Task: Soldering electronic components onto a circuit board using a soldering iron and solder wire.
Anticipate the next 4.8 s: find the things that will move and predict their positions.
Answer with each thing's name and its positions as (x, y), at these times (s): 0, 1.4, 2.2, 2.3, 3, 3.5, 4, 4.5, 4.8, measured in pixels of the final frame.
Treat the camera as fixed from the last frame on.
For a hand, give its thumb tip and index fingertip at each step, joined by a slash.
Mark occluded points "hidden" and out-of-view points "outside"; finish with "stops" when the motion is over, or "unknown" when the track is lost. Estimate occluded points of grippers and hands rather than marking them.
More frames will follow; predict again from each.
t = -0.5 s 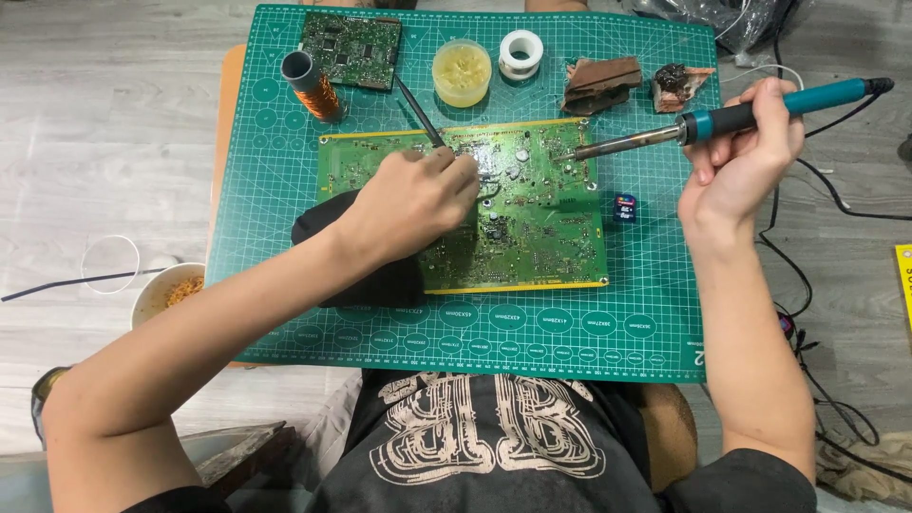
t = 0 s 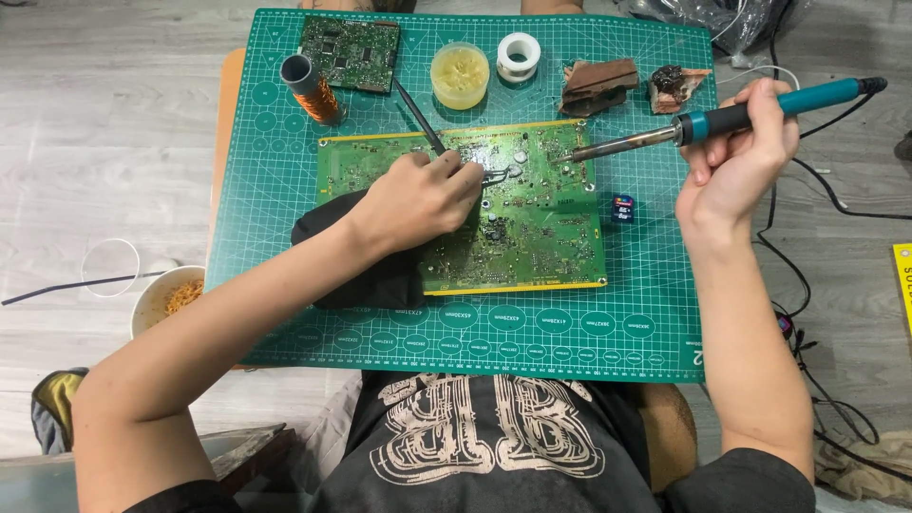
teal-handled soldering iron: (717, 123) (695, 125) (699, 123) (693, 123) (674, 117) (673, 116) (674, 116) (669, 115) (666, 118)
black curved tweezers: (487, 178) (512, 179) (493, 153) (493, 132) (519, 117) stops
left hand: (459, 177)/(461, 176) (504, 185)/(491, 189) (471, 151)/(480, 149) (467, 128)/(474, 129) (496, 105)/(507, 105) (496, 108)/(508, 104) (490, 99)/(505, 100) (493, 102)/(504, 103) (499, 100)/(507, 100)
right hand: (773, 88)/(751, 104) (730, 88)/(719, 102) (734, 85)/(720, 102) (730, 88)/(716, 101) (708, 83)/(695, 94) (707, 82)/(692, 94) (706, 84)/(692, 105) (701, 82)/(689, 98) (695, 83)/(683, 102)

